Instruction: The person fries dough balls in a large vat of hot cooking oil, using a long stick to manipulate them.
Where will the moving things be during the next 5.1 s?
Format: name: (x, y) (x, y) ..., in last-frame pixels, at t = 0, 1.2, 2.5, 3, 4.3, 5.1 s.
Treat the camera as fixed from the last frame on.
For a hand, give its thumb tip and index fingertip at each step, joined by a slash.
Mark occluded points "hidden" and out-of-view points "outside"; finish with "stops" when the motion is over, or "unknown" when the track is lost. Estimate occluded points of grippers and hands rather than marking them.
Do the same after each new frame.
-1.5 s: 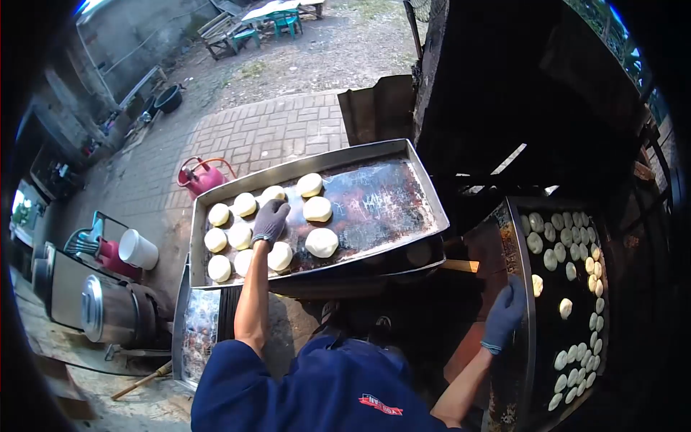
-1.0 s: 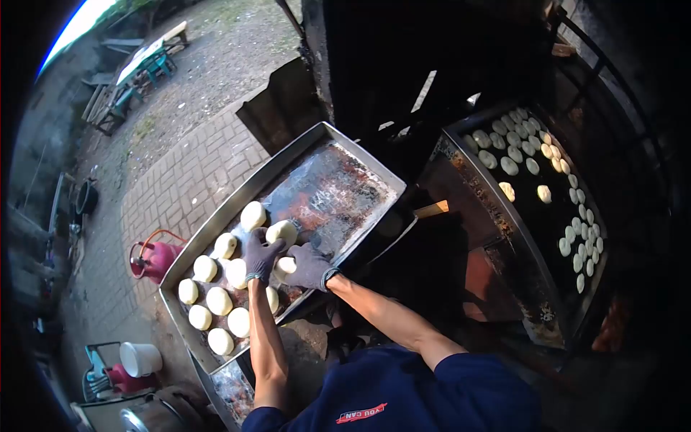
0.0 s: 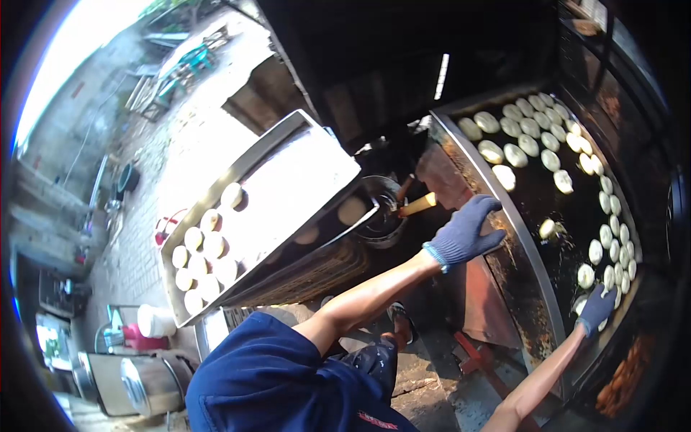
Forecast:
dough ball: (232, 195) (576, 306) hidden hidden hidden hidden
dough ball: (211, 220) (542, 225) hidden hidden hidden hidden
dough ball: (226, 270) hidden (270, 189) (578, 315) hidden hidden
dough ball: (208, 287) hidden (240, 194) (553, 234) hidden hidden
dough ball: (214, 245) (214, 245) (214, 245) hidden (245, 234) (582, 302)
dough ball: (194, 301) (194, 301) (194, 301) hidden (220, 262) (548, 224)
left hand: (496, 233)/(491, 206) (550, 234)/(551, 213) (243, 203)/(239, 193) (560, 239)/(558, 221) (222, 269)/(217, 257) (545, 230)/(546, 198)
right hand: (602, 283)/(612, 281) (575, 305)/(584, 302) (271, 198)/(285, 180) (579, 313)/(587, 313) (245, 243)/(254, 222) (596, 291)/(606, 293)

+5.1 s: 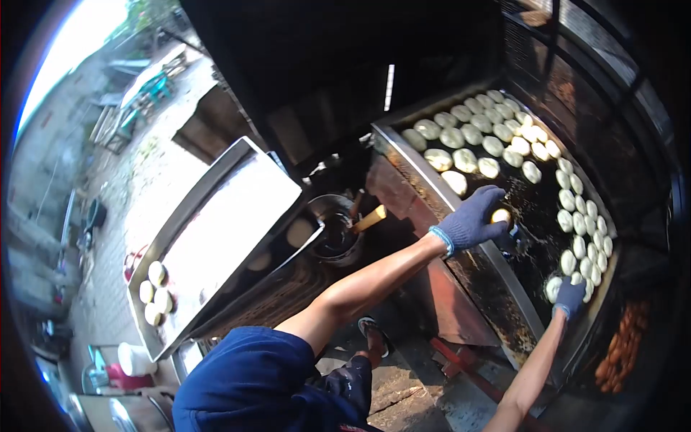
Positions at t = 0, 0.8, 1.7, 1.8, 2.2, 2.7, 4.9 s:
rusty metal baking tray: (216, 243) (216, 243) (216, 243) (216, 243) (216, 243) (216, 243) (197, 309)
dough ball: (153, 314) (149, 303) (512, 219) (493, 214) hidden hidden hidden
dough ball: (163, 300) (158, 301) (551, 303) (554, 294) hidden hidden hidden
dough ball: (147, 292) (147, 292) (147, 292) (147, 292) (145, 291) (155, 279) hidden
left hand: (497, 225)/(494, 193) (152, 306)/(147, 303) (519, 231)/(508, 207) (498, 223)/(489, 194) (142, 286)/(139, 294) (152, 279)/(145, 278) (192, 390)/(202, 389)
right hand: (570, 275)/(581, 275) (160, 307)/(165, 291) (556, 296)/(563, 298) (569, 279)/(580, 280) (226, 210)/(227, 194) (155, 278)/(162, 261) (234, 311)/(240, 321)

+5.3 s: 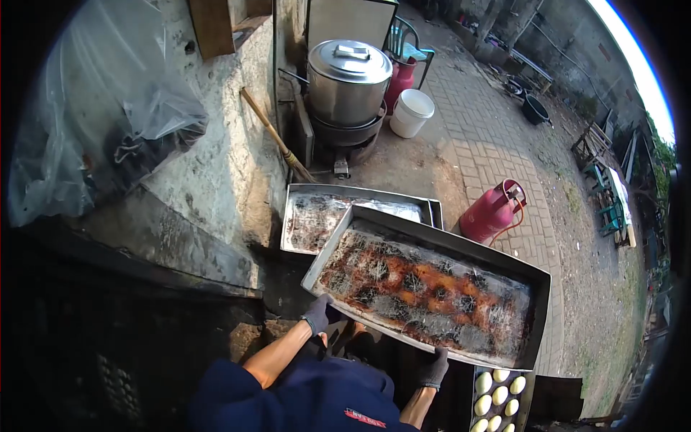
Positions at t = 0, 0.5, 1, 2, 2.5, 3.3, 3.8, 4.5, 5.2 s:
rusty metal baking tray: (426, 289) (369, 229) (385, 223) stops
dough ball: hidden hidden hidden (483, 431) outside outside hidden hidden hidden
dough ball: hidden hidden hidden (508, 430) (508, 430) (508, 430) outside outside hidden
left hand: (334, 300)/(336, 301) (328, 251)/(324, 253) (336, 263)/(331, 264) (486, 429)/(488, 418) outside outside outside/(508, 431) outside (514, 401)/(519, 392)
right hand: (425, 353)/(433, 352) (394, 258)/(394, 261) (382, 257)/(379, 263) outside outside unknown

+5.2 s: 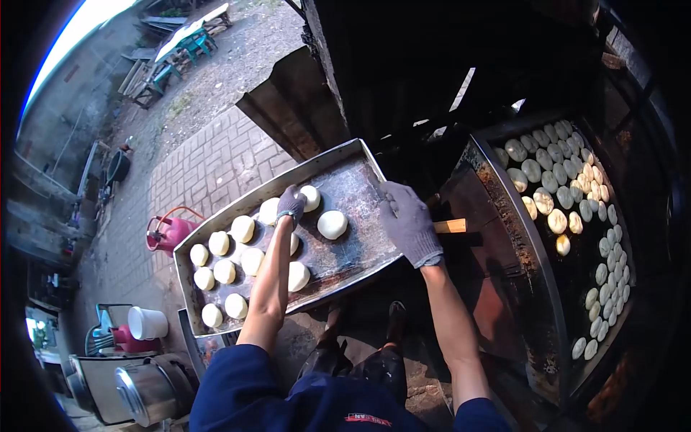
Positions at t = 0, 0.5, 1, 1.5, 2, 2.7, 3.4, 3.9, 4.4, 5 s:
long wooden stick: hidden hidden (594, 397) (586, 398) (615, 329) (593, 309) (572, 312) (587, 395) hidden hidden
dough ball: (308, 198) (433, 217) (573, 262) (595, 275) (595, 275) (595, 275) hidden hidden hidden hidden
dough ball: (333, 225) (471, 254) (586, 328) (611, 342) (611, 342) (611, 342) (611, 342) (611, 342) hidden hidden
left hand: (302, 194)/(293, 187) (427, 224)/(421, 207) (569, 267)/(569, 254) (564, 248)/(564, 230) (472, 263)/(468, 251) (410, 259)/(405, 245) (388, 259)/(383, 247) (391, 261)/(387, 249) (280, 266)/(273, 252) (287, 250)/(284, 244)
right hand: (387, 203)/(388, 189) (465, 261)/(479, 248) (577, 322)/(582, 324) (557, 413)/(563, 418) (598, 354)/(601, 351) (575, 353)/(580, 345) (565, 349)/(564, 345) (563, 413)/(570, 409) (578, 396)/(587, 397) (284, 284)/(294, 271)

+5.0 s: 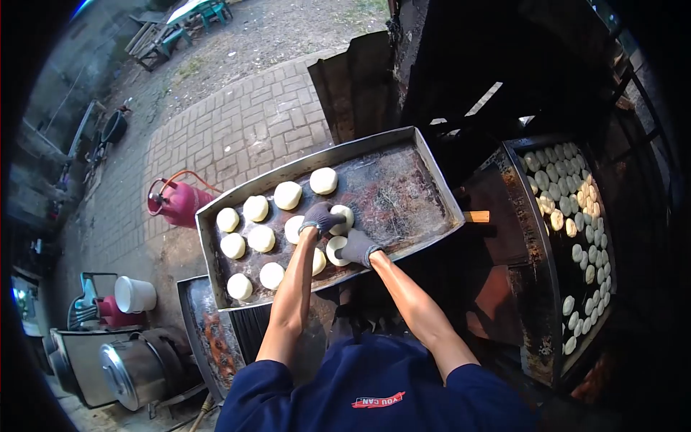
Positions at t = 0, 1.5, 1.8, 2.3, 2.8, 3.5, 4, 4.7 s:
dough ball: (323, 180) (323, 180) (314, 183) (571, 278) hidden hidden hidden hidden
dough ball: (287, 194) (289, 193) (301, 187) (574, 248) (577, 253) hidden hidden hidden
dough ball: (315, 261) (315, 261) (315, 261) (315, 261) (315, 261) (317, 256) (572, 301) hidden
dough ball: (272, 275) (272, 275) (272, 275) (272, 275) (272, 275) (297, 269) (573, 257) hidden
left hand: (344, 220)/(335, 214) (283, 192)/(274, 195) (307, 195)/(293, 189) (565, 252)/(567, 238) (553, 251)/(554, 229) (305, 270)/(293, 261) (573, 265)/(574, 250) (291, 243)/(276, 236)
right hand: (336, 254)/(342, 242) (419, 176)/(417, 166) (311, 188)/(323, 180) (571, 278)/(577, 278) (596, 278)/(605, 285) (319, 264)/(325, 243) (571, 301)/(577, 301) (467, 216)/(468, 202)

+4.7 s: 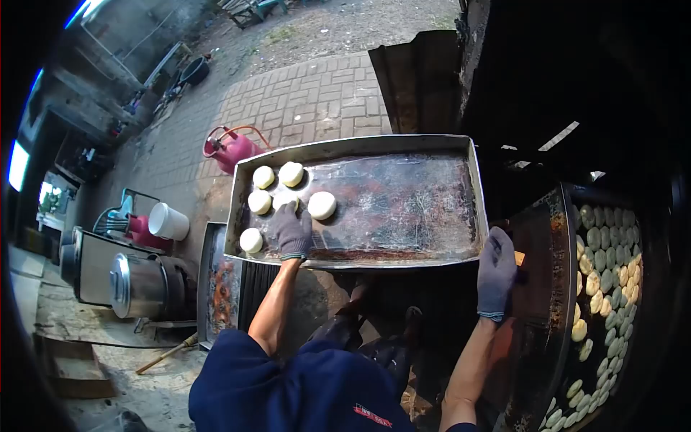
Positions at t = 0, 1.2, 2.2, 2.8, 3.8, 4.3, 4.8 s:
dough ball: (322, 205) (565, 389) hidden hidden hidden hidden hidden
dough ball: (286, 202) (581, 351) hidden hidden hidden hidden hidden
dough ball: (252, 240) hidden (277, 197) (590, 352) hidden hidden hidden
dough ball: (259, 201) hidden (294, 202) (574, 390) hidden hidden hidden
dough ball: (263, 176) (263, 176) (263, 176) (263, 176) (268, 178) (466, 232) (581, 355)
dough ball: (290, 174) (290, 174) (290, 174) (290, 174) (290, 175) (481, 255) (566, 391)
left hand: (306, 213)/(294, 203) (577, 363)/(591, 345) (281, 203)/(271, 196) (585, 355)/(593, 343) (266, 177)/(263, 180) (463, 241)/(461, 224) (579, 359)/(582, 349)
right hand: (490, 244)/(496, 230) (570, 384)/(568, 392) (289, 207)/(303, 195) (572, 387)/(575, 391) (294, 172)/(307, 162) (475, 268)/(494, 261) (566, 386)/(567, 390)

